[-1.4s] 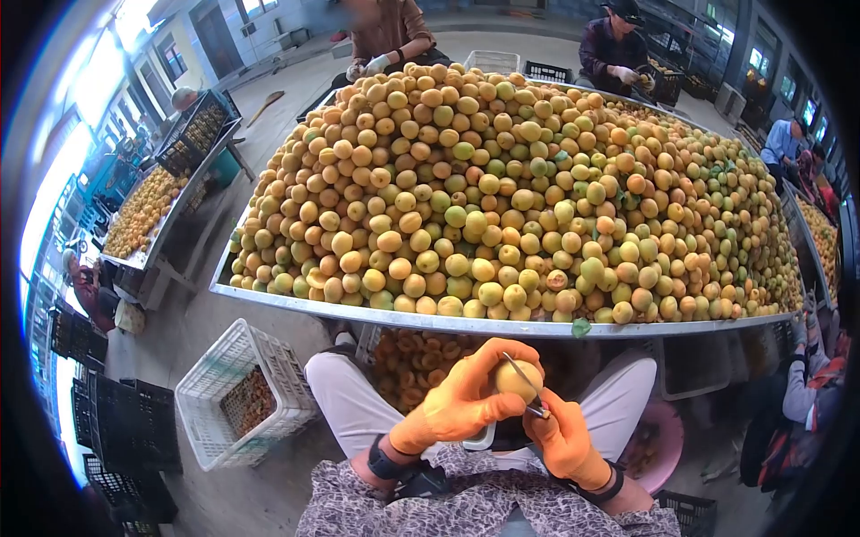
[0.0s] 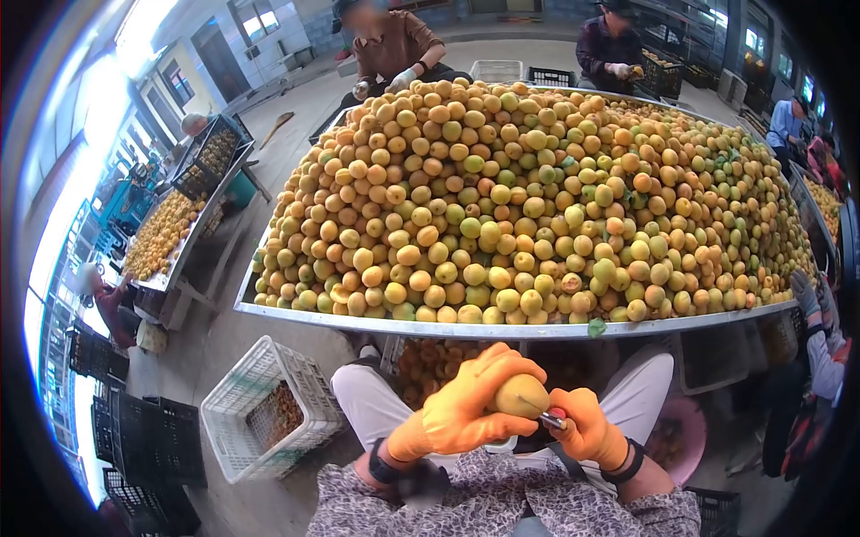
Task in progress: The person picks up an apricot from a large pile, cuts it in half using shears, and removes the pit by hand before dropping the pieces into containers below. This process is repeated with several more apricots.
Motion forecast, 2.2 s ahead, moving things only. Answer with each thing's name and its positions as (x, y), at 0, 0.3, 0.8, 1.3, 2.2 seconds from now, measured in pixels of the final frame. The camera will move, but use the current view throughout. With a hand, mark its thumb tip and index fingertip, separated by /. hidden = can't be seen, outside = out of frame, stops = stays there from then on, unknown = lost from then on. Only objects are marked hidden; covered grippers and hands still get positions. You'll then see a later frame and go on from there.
yellow apricot: (521, 397) (537, 400) (477, 362) (517, 396) (492, 381)
red-handled cutting shears: (551, 419) (555, 421) (578, 384) (527, 392) (524, 346)
left hand: (541, 434)/(545, 373) (548, 441)/(558, 381) (493, 383)/(497, 357) (532, 395)/(537, 362) (451, 374)/(462, 351)
right hand: (547, 424)/(547, 418) (543, 423)/(543, 416) (554, 412)/(567, 410) (509, 416)/(518, 362) (509, 374)/(489, 362)

